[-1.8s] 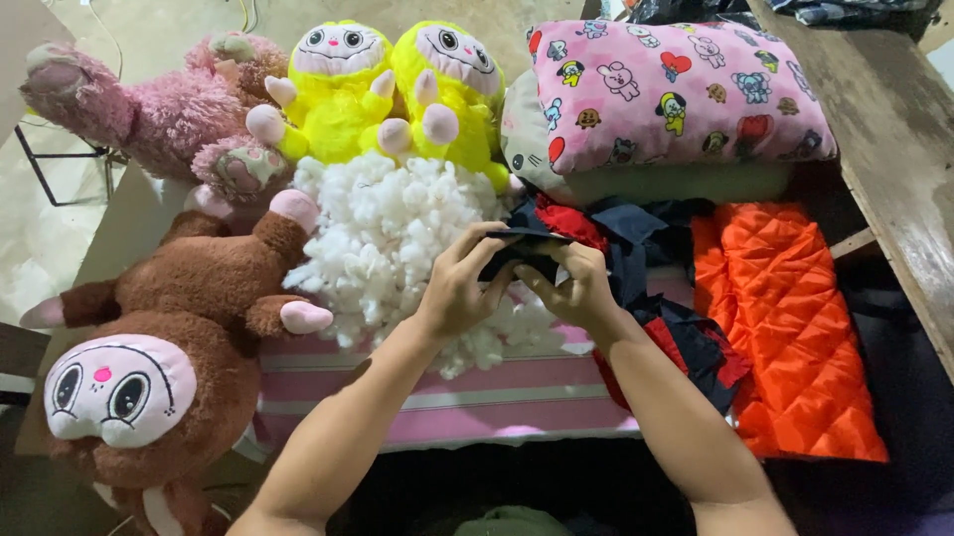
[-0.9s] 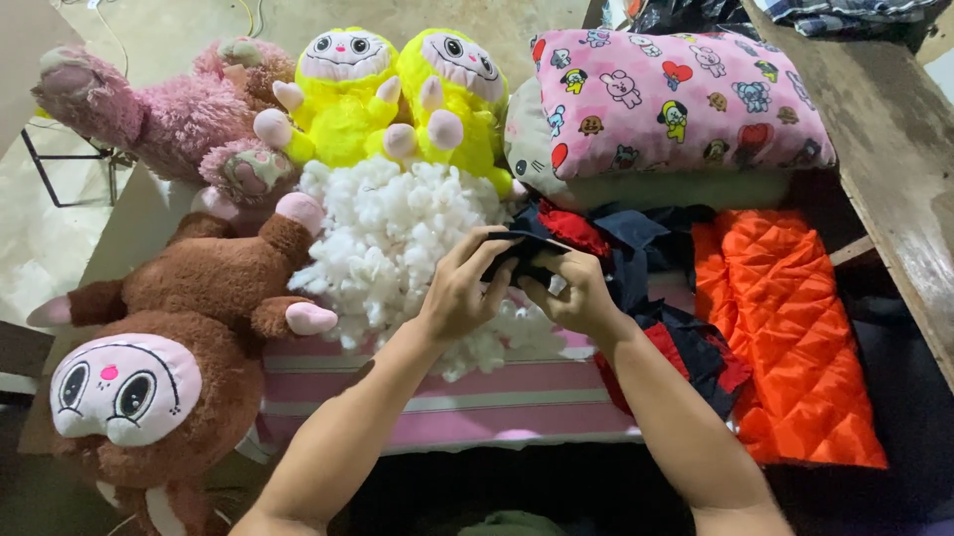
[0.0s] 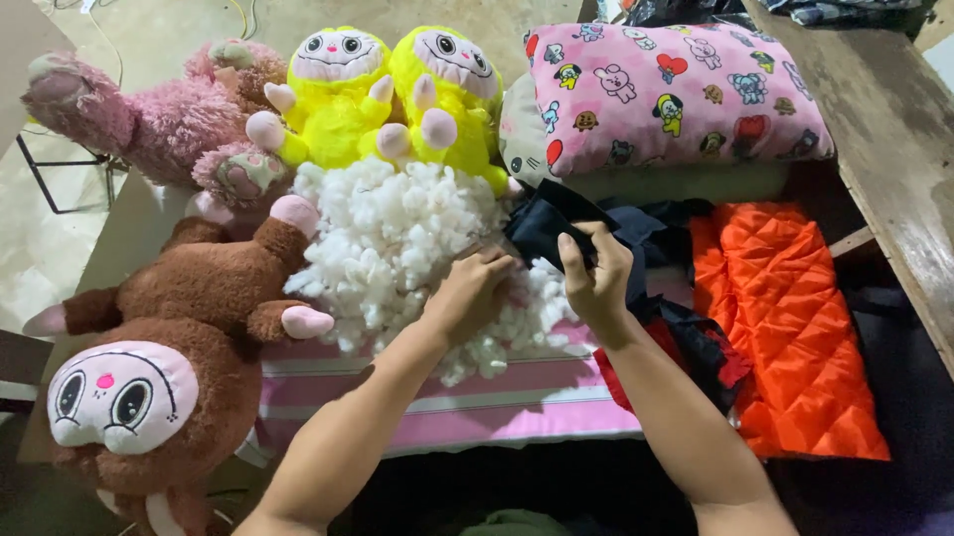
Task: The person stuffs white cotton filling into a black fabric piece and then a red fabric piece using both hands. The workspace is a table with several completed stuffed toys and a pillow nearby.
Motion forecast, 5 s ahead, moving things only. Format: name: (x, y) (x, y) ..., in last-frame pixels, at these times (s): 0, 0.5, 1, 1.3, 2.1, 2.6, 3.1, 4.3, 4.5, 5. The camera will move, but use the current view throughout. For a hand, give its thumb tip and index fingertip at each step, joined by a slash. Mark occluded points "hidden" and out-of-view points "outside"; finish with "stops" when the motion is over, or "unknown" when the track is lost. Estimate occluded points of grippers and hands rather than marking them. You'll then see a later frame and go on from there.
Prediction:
black fabric pouch: (546, 225) (543, 225) (544, 223) (543, 223) (543, 223) (544, 222) (543, 221) (534, 232) (529, 240) (523, 257)
white cotton tuft: hidden hidden hidden hidden hidden (511, 255) (491, 239) (483, 239) (493, 240) hidden
left hand: (511, 277)/(518, 271) (522, 295)/(513, 283) (528, 305)/(524, 281) (519, 291)/(522, 272) (515, 319)/(528, 286) (514, 264)/(525, 256) (493, 244)/(499, 234) (480, 236)/(479, 231) (490, 240)/(491, 234) (501, 244)/(506, 249)
right hand: (568, 234)/(564, 237) (559, 237)/(560, 244) (563, 235)/(567, 241) (562, 235)/(566, 241) (562, 232)/(564, 240) (561, 234)/(564, 239) (561, 232)/(561, 236) (529, 261)/(541, 235) (531, 255)/(530, 247) (525, 274)/(531, 260)

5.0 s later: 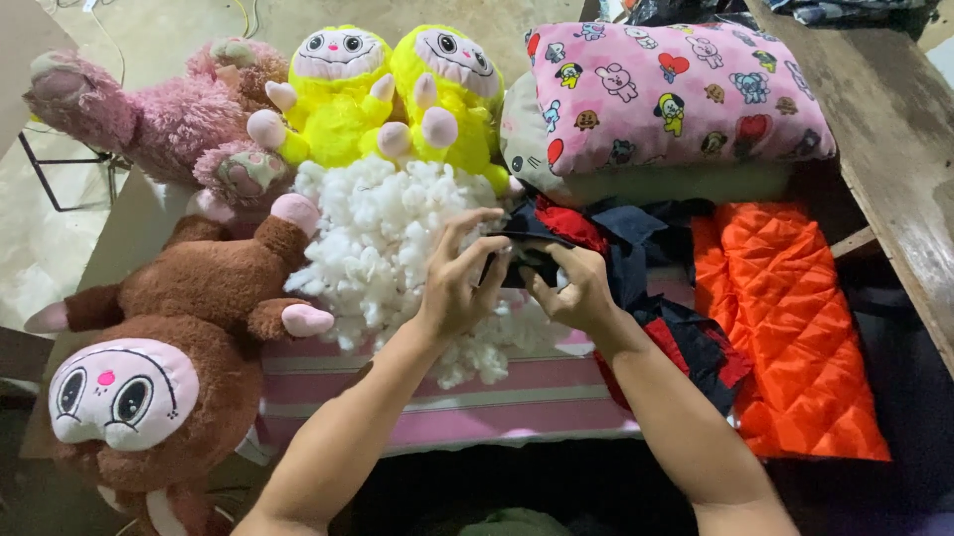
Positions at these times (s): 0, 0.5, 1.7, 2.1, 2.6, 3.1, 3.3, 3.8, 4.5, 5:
left hand: (503, 243)/(508, 247) (504, 251)/(503, 236) (521, 269)/(513, 234) (518, 266)/(520, 243) (519, 267)/(514, 250) (514, 256)/(510, 249) (514, 256)/(511, 251) (510, 252)/(506, 252) (523, 261)/(515, 259) (529, 262)/(508, 274)
right hand: (527, 273)/(533, 259) (527, 263)/(523, 252) (524, 262)/(527, 249) (507, 271)/(516, 257) (516, 266)/(530, 254) (528, 266)/(535, 255) (528, 259)/(537, 259) (513, 270)/(518, 265) (534, 277)/(523, 262) (524, 289)/(523, 266)

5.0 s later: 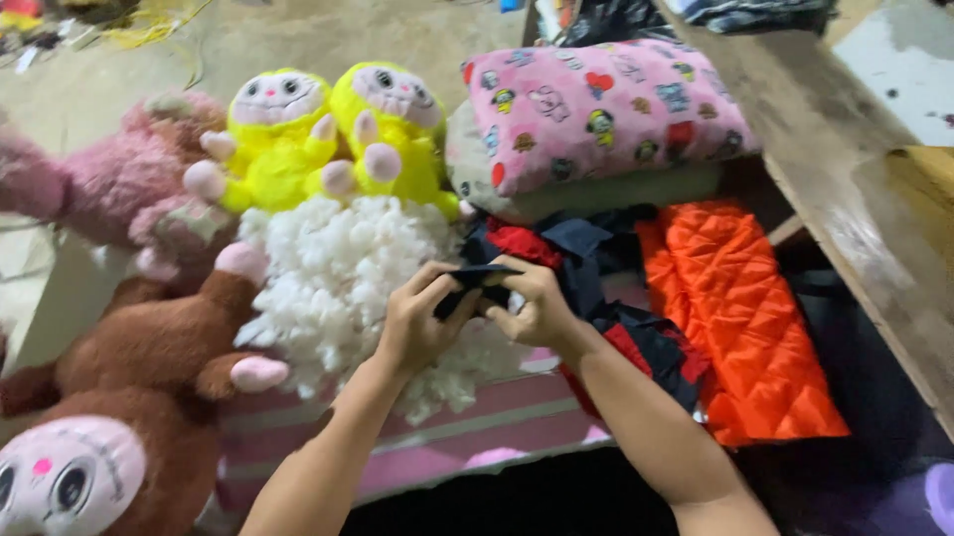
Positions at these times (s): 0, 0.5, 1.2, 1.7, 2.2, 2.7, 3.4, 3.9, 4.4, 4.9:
black fabric pouch: (474, 286) (496, 273) (470, 272) (472, 281) (463, 280) (457, 291) (468, 270) (465, 272) (464, 287) (489, 277)
left hand: (480, 285)/(461, 298) (495, 284)/(485, 277) (466, 278)/(459, 272) (457, 286)/(456, 249) (448, 279)/(450, 250) (428, 274)/(451, 266) (454, 282)/(453, 244) (442, 277)/(450, 252) (456, 286)/(459, 274) (466, 282)/(463, 249)
right hand: (481, 310)/(478, 288) (493, 282)/(491, 276) (482, 277)/(481, 269) (480, 284)/(487, 251) (489, 281)/(477, 271) (493, 290)/(471, 289) (501, 272)/(484, 273) (495, 271)/(492, 259) (478, 277)/(476, 277) (502, 266)/(503, 262)

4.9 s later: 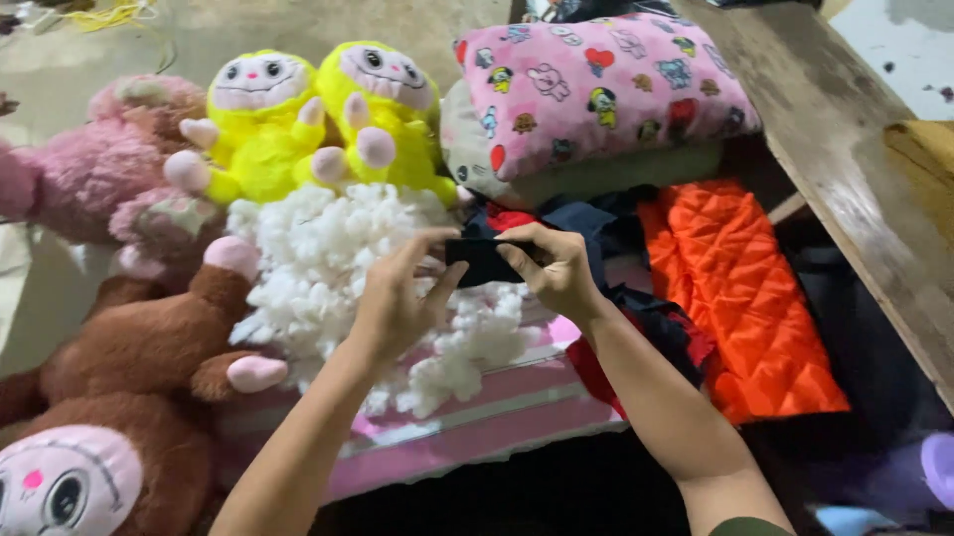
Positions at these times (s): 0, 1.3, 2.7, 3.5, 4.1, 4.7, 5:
black fabric pouch: (486, 259) (587, 201) (591, 189) stops
red fabric piece: (593, 372) (593, 372) (602, 335) (596, 329) (599, 328) (610, 319) (583, 306)
dark navy fabric piece: (666, 337) (666, 337) (666, 337) (666, 337) (666, 337) (650, 325) (672, 315)
left hand: (462, 265)/(458, 231) (572, 413)/(582, 385) (593, 356)/(591, 320) (593, 359)/(596, 348) (616, 368)/(603, 352) (600, 346)/(599, 328) (559, 320)/(564, 309)
right hand: (499, 246)/(499, 243) (603, 212)/(597, 198) (629, 376)/(638, 354) (660, 346)/(662, 336) (638, 344)/(633, 329) (626, 352)/(626, 342) (677, 338)/(679, 322)

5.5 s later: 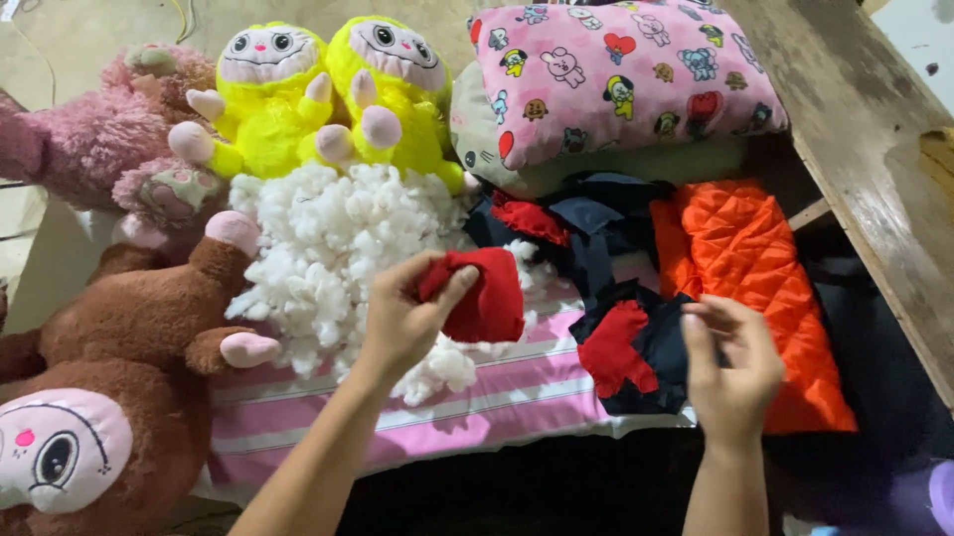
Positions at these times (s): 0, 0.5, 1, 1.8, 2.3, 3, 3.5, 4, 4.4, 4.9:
red fabric piece: (480, 295) (469, 257) (465, 236) (449, 250) (463, 266) (468, 239) (461, 225) (456, 240) stops
left hand: (468, 276)/(470, 274) (441, 246)/(451, 233) (438, 229)/(433, 209) (431, 245)/(452, 228) (443, 242)/(448, 238) (481, 271)/(467, 255) (453, 247)/(460, 240) (450, 252)/(461, 251) stops
right hand: (690, 322)/(704, 300) (485, 274)/(507, 191) (496, 230)/(496, 226) (465, 259)/(481, 213) (484, 248)/(481, 237) (499, 240)/(497, 237) (478, 255)/(476, 237) (469, 255)/(469, 242) stops

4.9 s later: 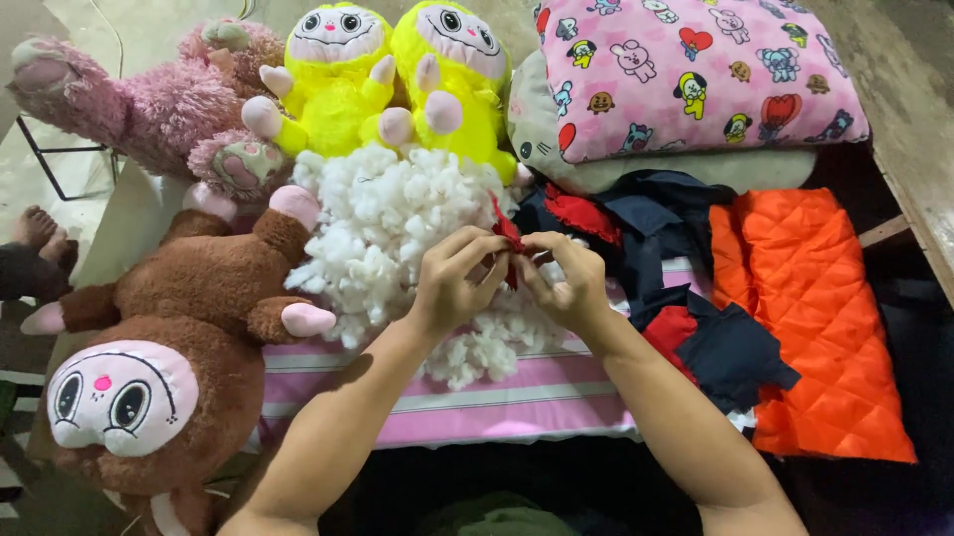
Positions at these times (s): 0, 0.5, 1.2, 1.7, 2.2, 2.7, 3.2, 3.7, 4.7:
red fabric piece: (508, 238) (510, 243) (511, 247) (488, 231) (496, 238) (500, 246) stops
white cotton tuft: hidden hidden hidden hidden (529, 262) (531, 240) (535, 240) (526, 233) hidden
left hand: (503, 245)/(508, 251) (511, 246)/(520, 246) (505, 246)/(512, 247) (475, 223)/(480, 218) (485, 226)/(491, 223) (503, 239)/(508, 237) stops
right hand: (515, 249)/(521, 241) (539, 242)/(529, 236) (535, 247)/(530, 242) (543, 236)/(527, 233) (538, 267)/(529, 255) (547, 241)/(528, 237) (551, 231)/(546, 228) (525, 241)/(522, 238) (527, 245)/(517, 243)

